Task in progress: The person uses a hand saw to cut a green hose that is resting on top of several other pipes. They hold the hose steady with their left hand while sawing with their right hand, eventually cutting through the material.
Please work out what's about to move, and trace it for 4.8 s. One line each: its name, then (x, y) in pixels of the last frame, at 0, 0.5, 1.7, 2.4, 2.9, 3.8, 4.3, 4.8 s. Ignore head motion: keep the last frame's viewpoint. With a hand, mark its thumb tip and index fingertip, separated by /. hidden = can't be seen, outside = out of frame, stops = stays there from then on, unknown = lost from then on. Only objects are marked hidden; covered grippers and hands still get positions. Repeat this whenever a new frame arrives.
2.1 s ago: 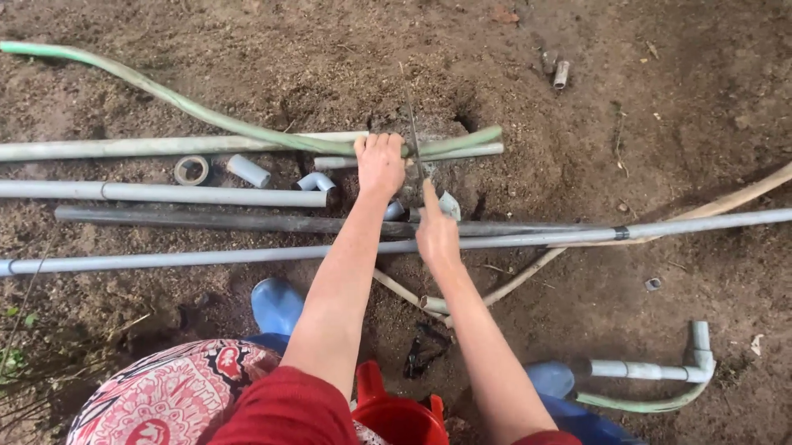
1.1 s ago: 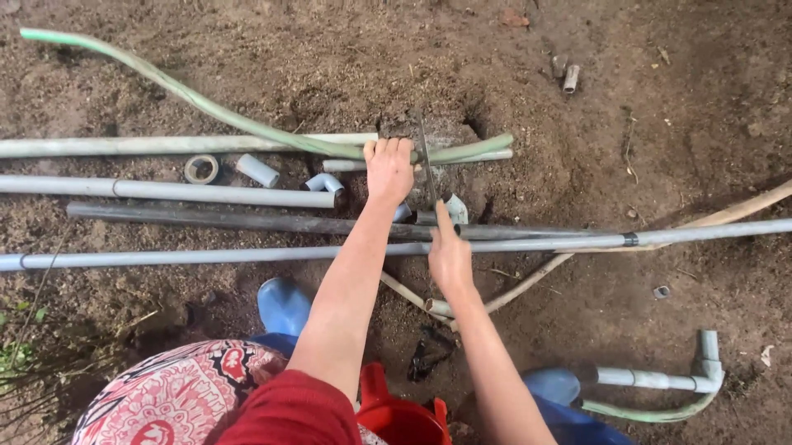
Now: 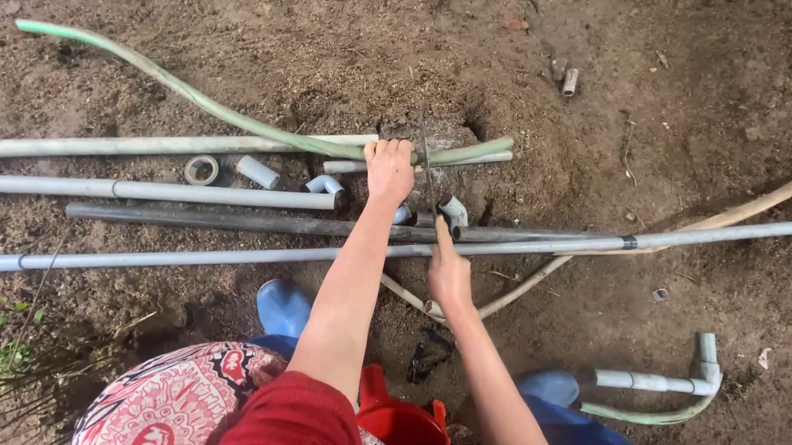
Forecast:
long green hose: (255, 129) (255, 130) (255, 129) (255, 129) (257, 129) (251, 126) (289, 156) (267, 158)
hand saw: (429, 178) (428, 183) (428, 177) (426, 163) (428, 173) (428, 181) (451, 240) (440, 245)
left hand: (408, 166)/(408, 152) (409, 166)/(409, 152) (408, 168)/(409, 151) (409, 164)/(409, 151) (407, 162)/(409, 153) (407, 168)/(408, 152) (399, 160)/(405, 149) (407, 188)/(409, 172)
right hand: (434, 247)/(438, 213) (436, 253)/(437, 217) (433, 250)/(435, 215) (432, 231)/(435, 199) (429, 243)/(432, 210) (437, 255)/(440, 224) (442, 299)/(457, 255) (443, 310)/(449, 278)

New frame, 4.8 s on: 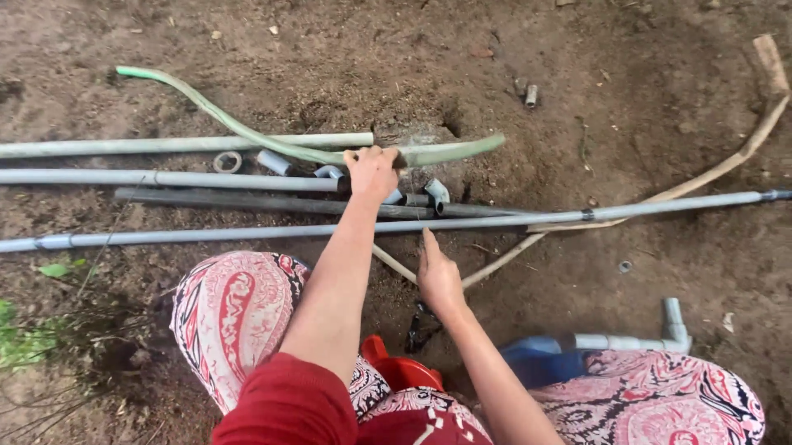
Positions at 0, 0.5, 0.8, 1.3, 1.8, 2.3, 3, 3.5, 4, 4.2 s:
long green hose: (282, 147) (291, 152) (288, 153) (300, 146) (308, 133) (287, 131) (269, 154) stops
hand saw: (418, 203) (424, 200) (426, 197) (427, 187) (429, 172) (427, 181) (417, 174) (412, 164) stops
left hand: (392, 171)/(393, 158) (408, 177)/(406, 167) (409, 179)/(407, 168) (414, 183)/(415, 172) (412, 167)/(418, 154) (406, 159)/(408, 150) (402, 176)/(400, 161) stops
right hand: (424, 256)/(427, 231) (432, 255)/(435, 232) (430, 245)/(434, 223) (431, 242)/(435, 225) (433, 231)/(438, 211) (423, 227)/(431, 203) (430, 222)/(431, 206) (425, 216)/(423, 194) stops

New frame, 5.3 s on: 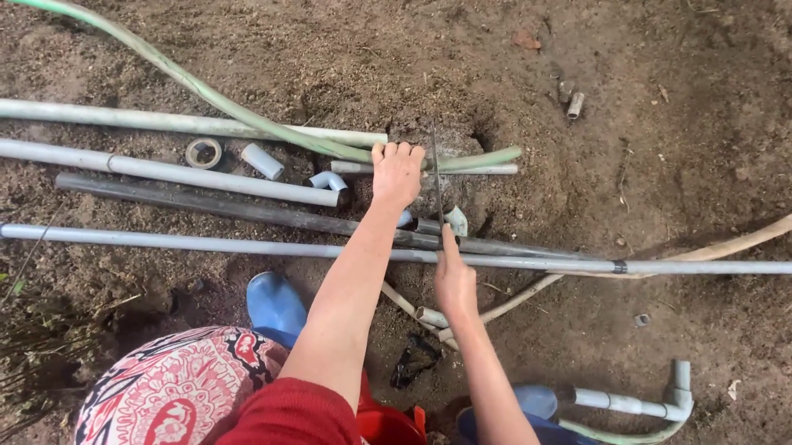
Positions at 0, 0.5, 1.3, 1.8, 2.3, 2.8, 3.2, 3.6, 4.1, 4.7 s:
hand saw: (438, 183) (438, 176) (438, 174) (438, 174) (441, 183) (441, 166) (442, 174) (443, 177) (443, 185) (442, 178)
right hand: (441, 255)/(444, 223) (437, 247)/(441, 217) (439, 241)/(444, 210) (440, 247)/(445, 215) (441, 252)/(445, 220) (440, 235)/(446, 205) (441, 244)/(445, 211) (441, 250)/(445, 218) (440, 255)/(444, 222) (440, 249)/(444, 215)

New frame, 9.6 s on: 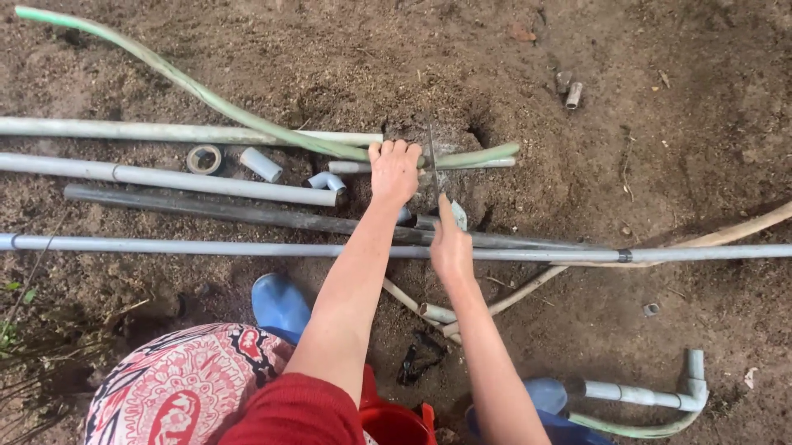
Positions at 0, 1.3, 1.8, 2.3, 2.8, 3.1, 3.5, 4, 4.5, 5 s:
hand saw: (434, 158) (433, 161) (433, 158) (431, 158) (435, 164) (434, 177) (434, 173) (434, 171) (436, 167) (432, 158)
right hand: (437, 226)/(441, 197) (438, 229)/(442, 199) (437, 228)/(439, 194) (436, 224)/(439, 194) (434, 233)/(439, 199) (435, 246)/(439, 214) (436, 244)/(441, 212) (438, 240)/(442, 208) (439, 234)/(442, 203) (437, 226)/(442, 195)

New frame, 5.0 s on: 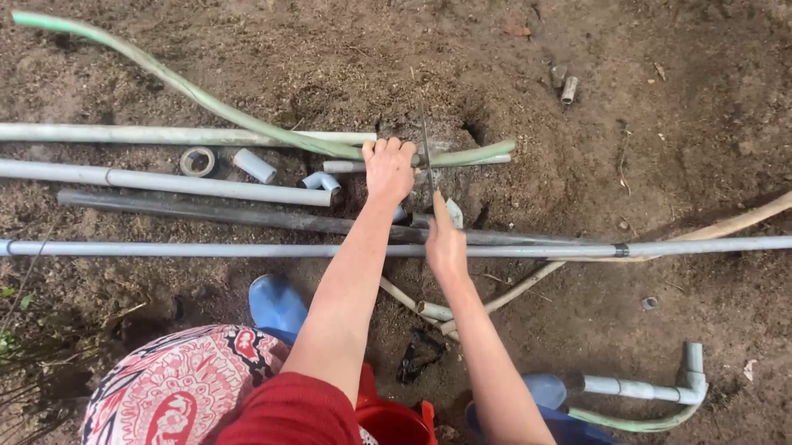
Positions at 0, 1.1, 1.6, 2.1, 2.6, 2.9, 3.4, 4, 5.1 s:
hand saw: (427, 156) (430, 156) (427, 154) (426, 156) (430, 151) (431, 181) (431, 179) (429, 163) (429, 180)
right hand: (434, 224)/(438, 192) (433, 225)/(437, 194) (432, 219)/(435, 189) (431, 220)/(434, 188) (435, 221)/(438, 192) (436, 250)/(438, 218) (436, 249)/(439, 218) (435, 229)/(437, 199) (432, 251)/(438, 218)

